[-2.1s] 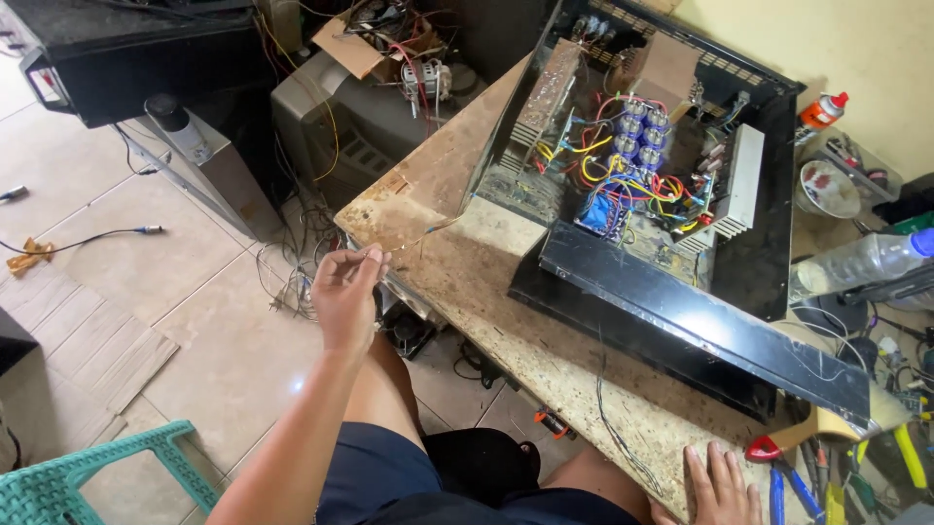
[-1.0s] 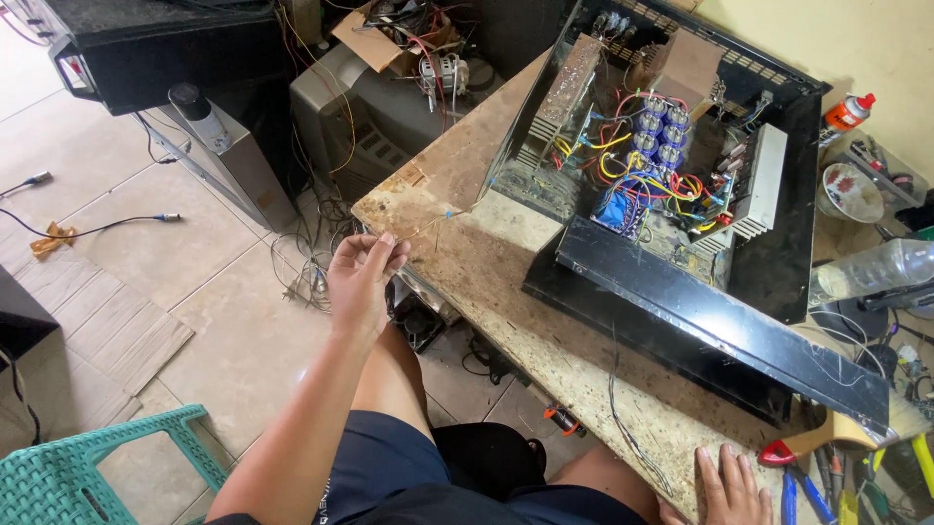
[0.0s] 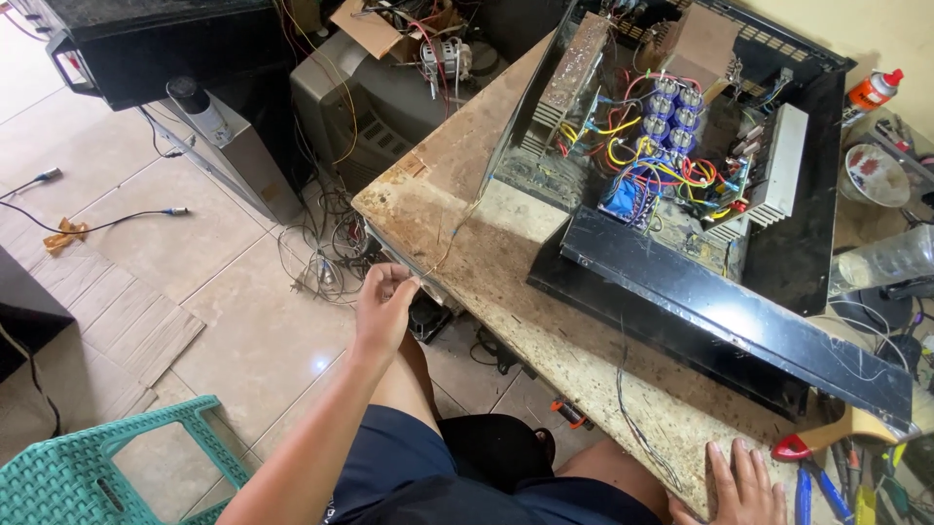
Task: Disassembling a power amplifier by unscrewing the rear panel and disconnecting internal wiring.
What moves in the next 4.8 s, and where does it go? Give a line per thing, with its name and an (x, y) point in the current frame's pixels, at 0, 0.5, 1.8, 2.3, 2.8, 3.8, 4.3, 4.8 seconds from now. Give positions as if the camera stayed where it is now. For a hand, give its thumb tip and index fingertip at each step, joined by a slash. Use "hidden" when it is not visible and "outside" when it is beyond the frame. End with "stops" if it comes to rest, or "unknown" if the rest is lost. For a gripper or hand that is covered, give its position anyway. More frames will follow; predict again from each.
thin yellowish wire bundle with blue ties: (461, 223) (470, 221) (437, 209) stops
left hand: (414, 281)/(408, 272) (458, 265)/(446, 252) (479, 250)/(468, 195) (510, 237)/(508, 222) (505, 233)/(501, 228) (497, 235)/(500, 227) (492, 236)/(493, 230) (570, 266)/(556, 203)
right hand: (669, 502)/(714, 443) (667, 502)/(713, 442) (684, 469)/(706, 441) unknown

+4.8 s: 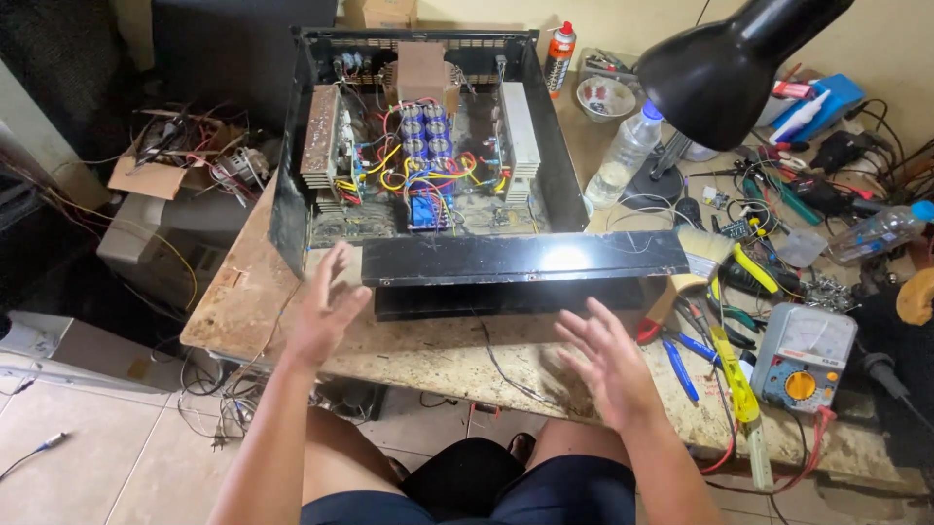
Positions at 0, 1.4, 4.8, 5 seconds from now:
black metal amplifier panel with fans: (514, 267) (590, 375) hidden (579, 421)
blue-purple wire: (409, 254) (409, 254) (351, 159) (317, 134)
left hand: (371, 290)/(341, 246) outside (335, 149)/(338, 152) (305, 125)/(313, 116)
right hand: (592, 327)/(590, 299) (628, 331)/(620, 322) unknown

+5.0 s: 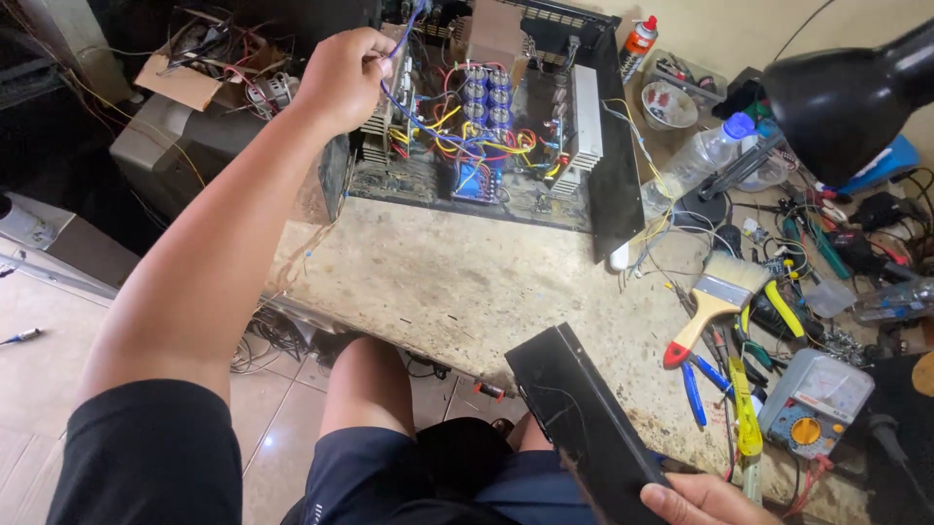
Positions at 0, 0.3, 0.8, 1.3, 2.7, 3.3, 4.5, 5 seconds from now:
black metal amplifier panel with fans: (591, 423) (571, 391) (538, 329) (497, 290) (509, 294) (511, 288) stops
blue-purple wire: (388, 73) (379, 81) (414, 77) (416, 218) stops
left hand: (384, 60)/(394, 52) (361, 69)/(365, 75) (386, 111)/(389, 101) (403, 287)/(403, 220) (385, 250)/(338, 177) (352, 274)/(336, 252) (345, 263)/(346, 252) (343, 263)/(341, 253)
right hand: (644, 484)/(605, 488) (605, 411)/(662, 438) (492, 302)/(541, 309) (483, 202)/(485, 266) (663, 353)/(655, 337) (614, 360)/(644, 351) (608, 360)/(640, 348) unknown

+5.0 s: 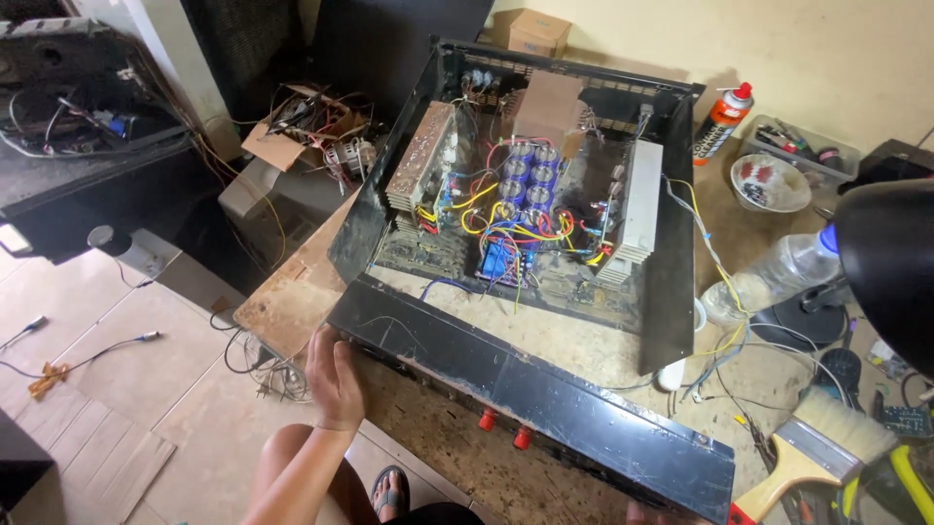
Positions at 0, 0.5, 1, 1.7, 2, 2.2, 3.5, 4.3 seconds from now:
black metal amplifier panel with fans: (525, 397) (481, 432) (508, 447) (506, 441) (498, 438) (494, 438) (488, 442) (488, 444)
thin yellowish wire bundle with blue ties: (312, 323) (312, 323) (312, 323) (299, 325) (305, 324) (300, 323) (326, 303) (344, 304)
left hand: (337, 343)/(344, 329) (282, 404)/(320, 366) (317, 411)/(347, 389) (265, 345)/(279, 340) (291, 339)/(301, 339) (284, 343)/(299, 342) (307, 334)/(292, 347) (335, 326)/(337, 313)

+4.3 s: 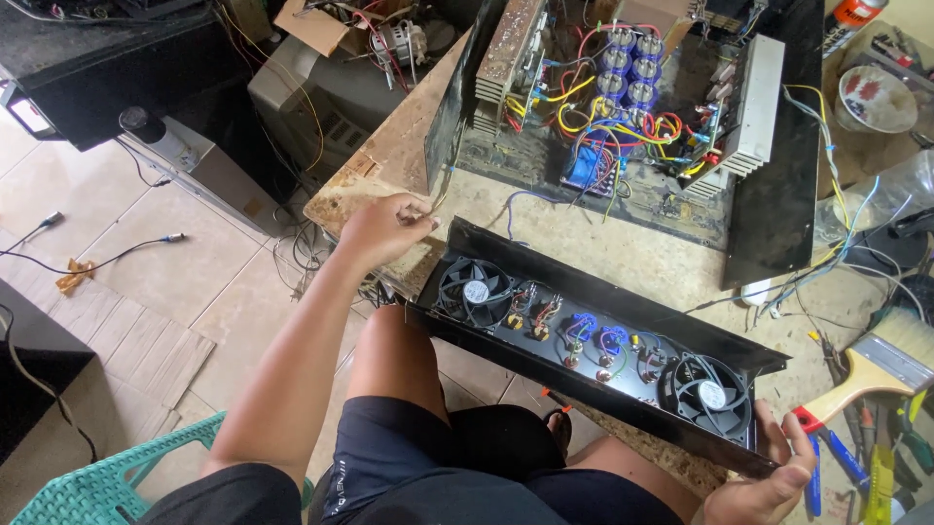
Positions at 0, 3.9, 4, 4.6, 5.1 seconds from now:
black metal amplifier panel with fans: (591, 346) hidden hidden (610, 328) (636, 350)
thin yellowish wire bundle with blue ties: (439, 201) (492, 181) (495, 179) (450, 161) (454, 155)
left hand: (434, 223)/(427, 211) (494, 177)/(506, 167) (495, 178)/(507, 169) (457, 175)/(455, 179) (459, 172)/(462, 173)

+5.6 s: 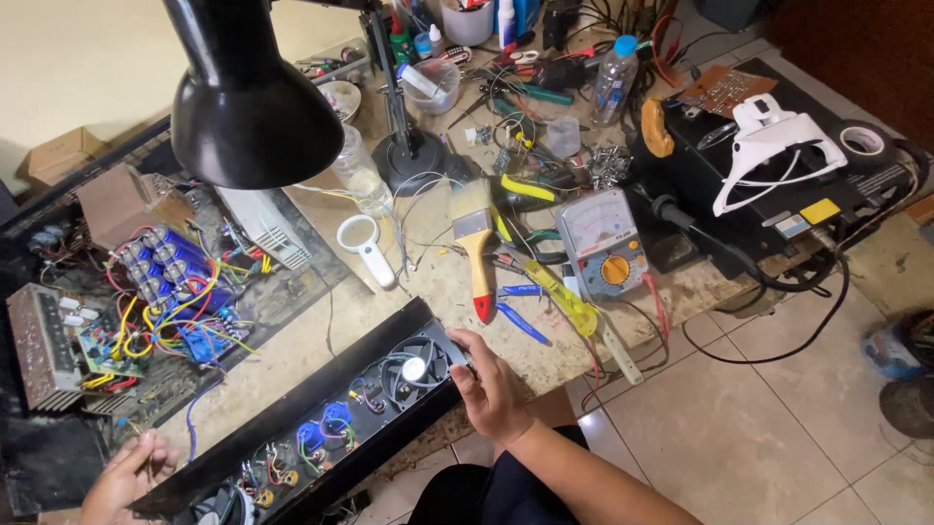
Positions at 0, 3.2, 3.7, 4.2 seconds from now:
thin yellowish wire bundle with blue ties: (134, 430) outside outside outside
roll of black electrical tape: (862, 143) hidden (372, 383) outside
left hand: (150, 432)/(155, 431) outside outside outside

